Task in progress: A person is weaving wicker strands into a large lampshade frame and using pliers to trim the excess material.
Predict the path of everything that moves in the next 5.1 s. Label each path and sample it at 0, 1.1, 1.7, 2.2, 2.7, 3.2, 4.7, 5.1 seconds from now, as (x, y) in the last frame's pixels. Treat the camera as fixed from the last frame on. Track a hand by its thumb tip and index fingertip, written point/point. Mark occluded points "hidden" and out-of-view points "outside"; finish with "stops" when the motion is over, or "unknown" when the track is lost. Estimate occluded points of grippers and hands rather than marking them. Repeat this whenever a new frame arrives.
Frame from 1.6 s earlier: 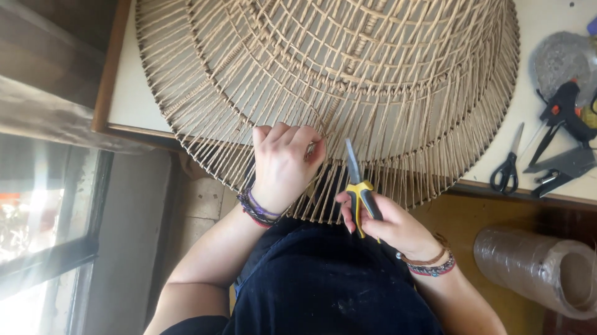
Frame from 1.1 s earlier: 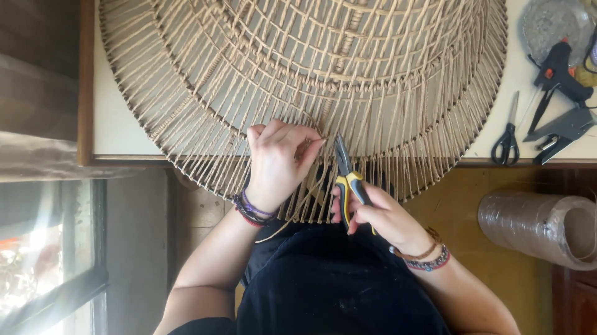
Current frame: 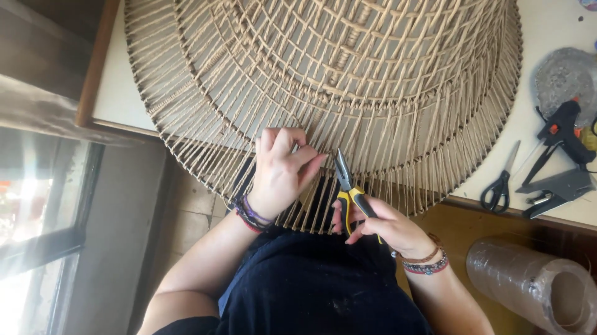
yellow and black pliers: (351, 194) (368, 193) (402, 208) (388, 187) (417, 204) (402, 184) (415, 175) (469, 182)
long wicker strand: (325, 154) (343, 164) (378, 175) (363, 166) (394, 172) (384, 161) (397, 167) (441, 161)
left hand: (323, 154)/(309, 162) (343, 170)/(334, 174) (380, 180)/(369, 179) (364, 171)/(351, 174) (396, 173)/(383, 178) (384, 164)/(372, 174) (404, 165)/(393, 163) (452, 178)/(442, 164)
right hand: (362, 231)/(336, 213) (378, 220)/(354, 208) (411, 236)/(390, 227) (407, 212)/(384, 208) (431, 231)/(402, 208) (420, 212)/(392, 195) (431, 197)/(416, 182) (479, 206)/(464, 198)

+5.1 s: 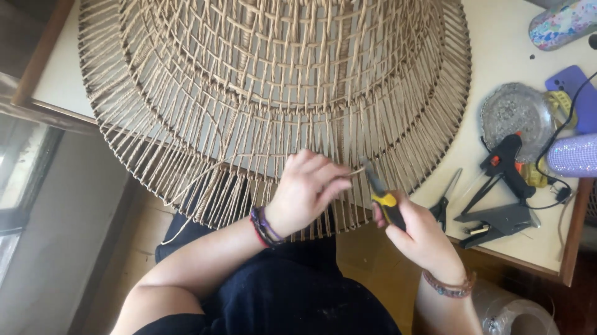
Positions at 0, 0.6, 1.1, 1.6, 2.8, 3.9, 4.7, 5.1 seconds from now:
yellow and black pliers: (383, 197) (358, 173) (401, 162) (325, 205) (358, 213) (204, 187) (205, 194) (201, 192)
large woven wicker lampshade: (274, 93) (274, 93) (278, 90) (278, 98) (241, 97) stops
long wicker strand: (353, 172) (332, 156) (348, 145) (283, 179) (297, 164) (293, 167) (250, 160) (244, 158)
left hand: (350, 188)/(348, 174) (332, 161)/(322, 163) (278, 162)/(225, 117) (190, 148)/(153, 75) (248, 190)/(238, 177) (206, 194)/(218, 184) (206, 203)/(216, 190) (203, 198)/(214, 187)
right hand: (389, 223)/(376, 213) (372, 197)/(355, 185) (393, 185)/(406, 161) (328, 229)/(328, 211) (352, 238)/(354, 219) (382, 191)/(380, 207) (281, 173)/(287, 173) (269, 177)/(286, 172)

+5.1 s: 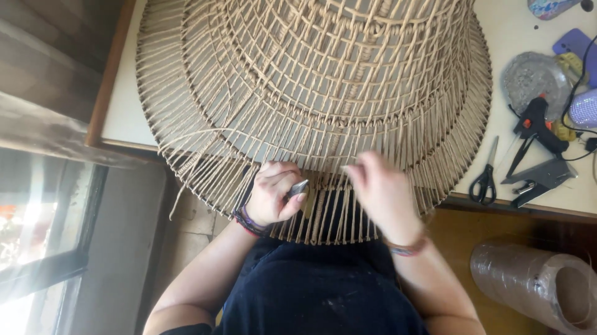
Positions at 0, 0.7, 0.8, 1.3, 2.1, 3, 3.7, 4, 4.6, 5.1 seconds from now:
yellow and black pliers: (296, 190) (291, 191) (293, 191) (293, 193) (301, 197) (308, 187) (312, 183) (311, 182) (312, 182) (220, 157)
long wicker strand: (317, 156) (344, 154) (321, 158) (338, 154) (341, 153) (370, 155) (369, 154) (336, 155) (345, 151) (348, 153)
left hand: (304, 194)/(301, 185) (298, 196)/(298, 184) (301, 198)/(300, 188) (300, 200)/(302, 189) (307, 203)/(304, 191) (313, 194)/(303, 186) (317, 191)/(308, 182) (318, 190)/(308, 181) (318, 186)/(308, 181) (229, 140)/(232, 140)
right hand: (345, 169)/(357, 162) (448, 160)/(436, 158) (346, 161)/(354, 162) (382, 153)/(384, 154) (392, 152)/(396, 149) (449, 156)/(447, 165) (420, 150)/(421, 164) (349, 157)/(356, 170) (364, 156)/(389, 169) (372, 154)/(390, 173)

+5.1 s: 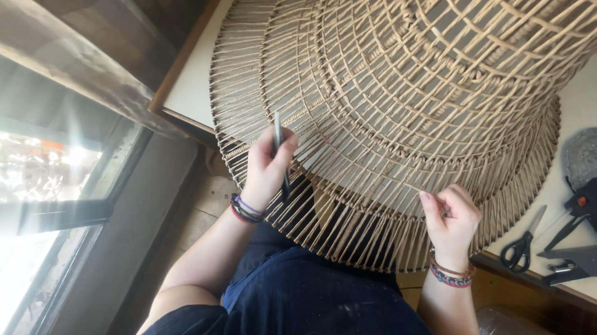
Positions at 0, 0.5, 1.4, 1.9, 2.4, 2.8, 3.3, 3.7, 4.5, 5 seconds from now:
yellow and black pliers: (280, 154) (278, 119) (283, 121) (289, 139) (296, 141) (317, 164) (327, 163) (283, 171) (293, 169) (303, 199)
long wicker strand: (396, 181) (360, 162) (356, 165) (356, 165) (355, 167) (401, 187) (408, 192) (394, 186) (417, 188) (413, 185)
left hand: (293, 140)/(294, 141) (308, 126)/(313, 124) (309, 129)/(307, 130) (318, 141)/(325, 139) (319, 144)/(322, 145) (342, 165)/(353, 162) (352, 160)/(355, 164) (288, 149)/(299, 131) (302, 153)/(314, 114) (312, 185)/(321, 150)
right hand: (423, 189)/(435, 212) (372, 170)/(373, 165) (371, 173)/(368, 177) (365, 170)/(367, 173) (364, 176)/(365, 178) (423, 202)/(412, 218) (427, 204)/(432, 204) (418, 190)/(443, 213) (453, 199)/(460, 220) (441, 192)/(462, 218)

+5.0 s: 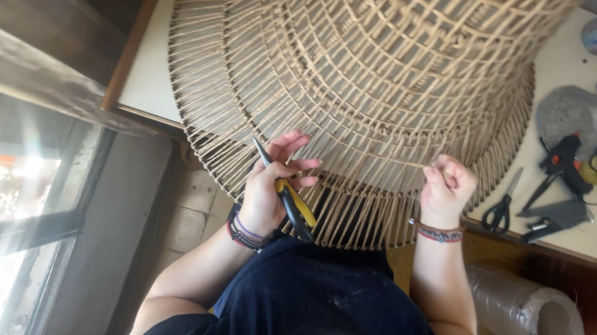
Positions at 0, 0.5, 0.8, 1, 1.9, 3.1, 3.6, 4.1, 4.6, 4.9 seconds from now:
yellow and black pliers: (284, 189) (269, 177) (279, 160) (250, 124) (316, 209) (287, 184) (331, 225) (276, 184) (332, 208) (284, 192)
long wicker strand: (396, 161) (405, 159) (416, 159) (396, 159) (387, 239) (346, 189) (349, 216) (348, 182) (344, 194) (318, 175)
left hand: (291, 174)/(297, 134) (272, 167)/(267, 130) (306, 156)/(254, 111) (283, 126)/(244, 70) (333, 211)/(326, 211) (285, 190)/(291, 172) (336, 225)/(349, 224) (274, 192)/(281, 181) (332, 212)/(345, 204) (299, 166)/(315, 166)
right hand: (425, 165)/(447, 190) (444, 163)/(456, 168) (463, 164)/(463, 167) (426, 168)/(432, 175) (442, 244)/(445, 240) (395, 225)/(392, 221) (362, 220)/(361, 217) (416, 206)/(417, 201) (355, 199)/(355, 195) (314, 234)/(320, 208)

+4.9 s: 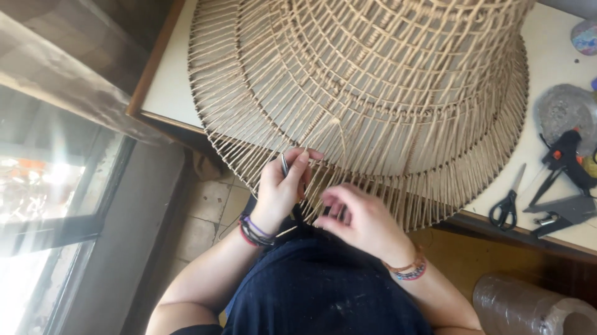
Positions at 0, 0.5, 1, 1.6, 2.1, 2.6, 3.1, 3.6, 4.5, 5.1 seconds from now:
yellow and black pliers: (291, 181) (351, 198) (343, 195) (356, 192) (360, 207) (358, 188) (386, 212) (373, 194) (386, 195) (420, 211)
long wicker strand: (322, 166) (320, 186) (316, 187) (326, 153) (332, 158) (337, 158) (365, 173) (356, 163) (367, 165) (398, 178)
left hand: (304, 157)/(319, 158) (260, 138)/(268, 122) (295, 146)/(298, 142) (294, 145)/(294, 137) (331, 162)/(325, 168) (336, 158)/(327, 158) (366, 173)/(361, 169) (361, 160)/(349, 156) (364, 166)/(358, 170) (400, 175)/(392, 178)
right hand: (319, 221)/(324, 198) (349, 215)/(345, 220) (348, 226)/(329, 210) (363, 219)/(358, 203) (367, 233)/(347, 219) (366, 211)/(351, 209) (389, 235)/(374, 225) (381, 212)/(370, 205) (398, 221)/(374, 209) (425, 233)/(407, 221)

